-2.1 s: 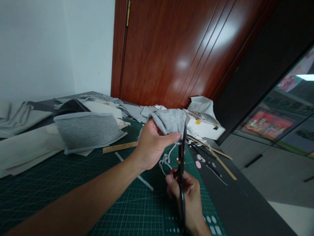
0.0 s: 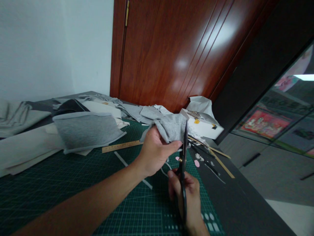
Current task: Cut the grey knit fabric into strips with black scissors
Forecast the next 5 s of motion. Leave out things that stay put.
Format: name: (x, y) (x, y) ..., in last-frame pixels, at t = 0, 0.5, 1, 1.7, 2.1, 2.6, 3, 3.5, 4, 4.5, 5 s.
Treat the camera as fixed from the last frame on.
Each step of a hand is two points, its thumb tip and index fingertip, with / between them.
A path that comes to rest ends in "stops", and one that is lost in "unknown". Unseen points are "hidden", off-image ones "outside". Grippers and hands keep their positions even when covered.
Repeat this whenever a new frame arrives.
grey knit fabric piece: (172, 127) (171, 128) (172, 130) (165, 126) (160, 131) (160, 116) (161, 118) (165, 122) stops
black scissors: (183, 161) (183, 160) (184, 159) (178, 163) (174, 167) (176, 165) (177, 164) (180, 164) stops
left hand: (184, 141)/(179, 126) (185, 142)/(179, 127) (185, 145)/(180, 130) (169, 128)/(165, 112) (165, 122)/(164, 118) (171, 122)/(163, 115) (176, 126)/(163, 116) (180, 134)/(169, 124) stops
right hand: (168, 170)/(167, 181) (168, 169)/(169, 184) (169, 167)/(172, 185) (163, 172)/(165, 185) (160, 178)/(165, 192) (160, 177)/(164, 190) (160, 178)/(163, 186) (163, 175)/(164, 181) (165, 174)/(165, 180) stops

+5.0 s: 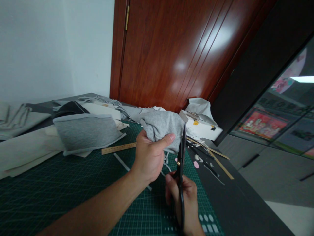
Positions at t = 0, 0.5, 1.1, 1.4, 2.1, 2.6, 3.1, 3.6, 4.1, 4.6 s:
grey knit fabric piece: (163, 125) (162, 125) (164, 128) (161, 130) (161, 139) (158, 121) (162, 127) (161, 133) (164, 141) (160, 141)
black scissors: (181, 164) (180, 163) (180, 162) (178, 163) (173, 168) (173, 168) (175, 165) (175, 164) (172, 167) (173, 169)
left hand: (179, 136)/(168, 128) (178, 135)/(167, 125) (180, 138)/(170, 128) (176, 135)/(165, 123) (167, 129)/(167, 125) (169, 126)/(159, 112) (174, 136)/(163, 126) (173, 139)/(163, 125) (166, 150)/(166, 136) (166, 127)/(169, 127)
right hand: (165, 174)/(164, 183) (164, 173)/(164, 185) (165, 171)/(165, 184) (164, 172)/(165, 186) (158, 179)/(162, 194) (158, 178)/(161, 192) (160, 178)/(161, 186) (159, 179)/(161, 186) (156, 182)/(160, 190) (156, 184)/(160, 190)

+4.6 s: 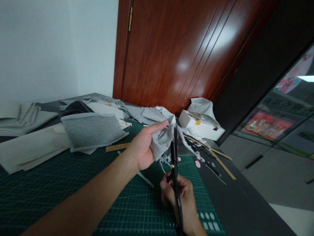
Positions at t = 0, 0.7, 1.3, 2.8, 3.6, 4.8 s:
grey knit fabric piece: (162, 139) (162, 128) (155, 119) (155, 119) (157, 121) hidden
black scissors: (175, 167) (174, 167) (173, 166) (174, 162) (176, 160) (181, 160)
left hand: (168, 126)/(171, 125) (172, 135)/(167, 122) (171, 126)/(154, 113) (171, 131)/(153, 115) (173, 134)/(152, 114) unknown
right hand: (159, 180)/(162, 187) (158, 181)/(163, 188) (157, 181)/(160, 188) (157, 176)/(155, 182) (165, 176)/(160, 191) (169, 171)/(166, 187)

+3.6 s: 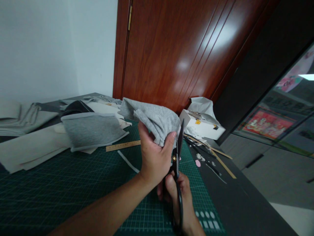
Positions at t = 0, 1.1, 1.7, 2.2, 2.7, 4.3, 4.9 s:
grey knit fabric piece: (157, 120) hidden (161, 134) (156, 120) (158, 127) (152, 130) (155, 119)
black scissors: (176, 159) (181, 159) (176, 164) (173, 167) (173, 168) (167, 170) (168, 171)
right hand: (165, 175)/(160, 190) (169, 170)/(166, 186) (162, 177)/(161, 186) (158, 183)/(159, 189) (158, 185)/(159, 191) (154, 190)/(157, 196) (154, 192)/(158, 197)

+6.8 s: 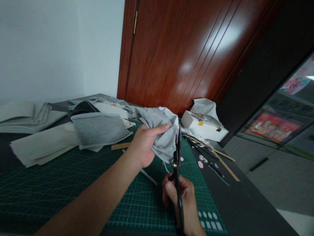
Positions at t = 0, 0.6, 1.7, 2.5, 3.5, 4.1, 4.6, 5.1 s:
grey knit fabric piece: (162, 134) (161, 125) (162, 126) (162, 125) (163, 128) (163, 128) (164, 127) (162, 135)
left hand: (172, 126)/(170, 122) (172, 127)/(166, 115) (176, 131)/(169, 123) (173, 128)/(167, 119) (180, 133)/(173, 122) (179, 133)/(171, 121) (177, 132)/(170, 125) (172, 126)/(168, 122)

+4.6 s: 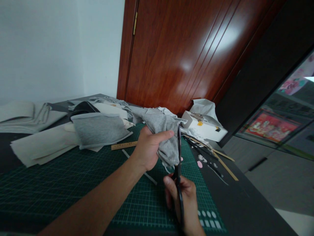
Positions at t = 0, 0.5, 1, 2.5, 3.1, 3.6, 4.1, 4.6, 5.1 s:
grey knit fabric piece: (163, 127) (162, 134) (157, 121) (162, 124) (162, 125) (162, 125) (163, 126) (164, 126) (166, 128)
left hand: (176, 132)/(170, 125) (171, 126)/(168, 122) (170, 122)/(162, 118) (173, 130)/(165, 126) (172, 130)/(165, 126) (174, 132)/(171, 127) (175, 133)/(172, 130) (175, 134)/(173, 130) (175, 134)/(174, 133)
right hand: (163, 176)/(164, 184) (162, 179)/(163, 189) (159, 184)/(162, 189) (163, 177)/(163, 184) (162, 177)/(164, 185) (162, 177)/(164, 183) (164, 175)/(166, 186) stops

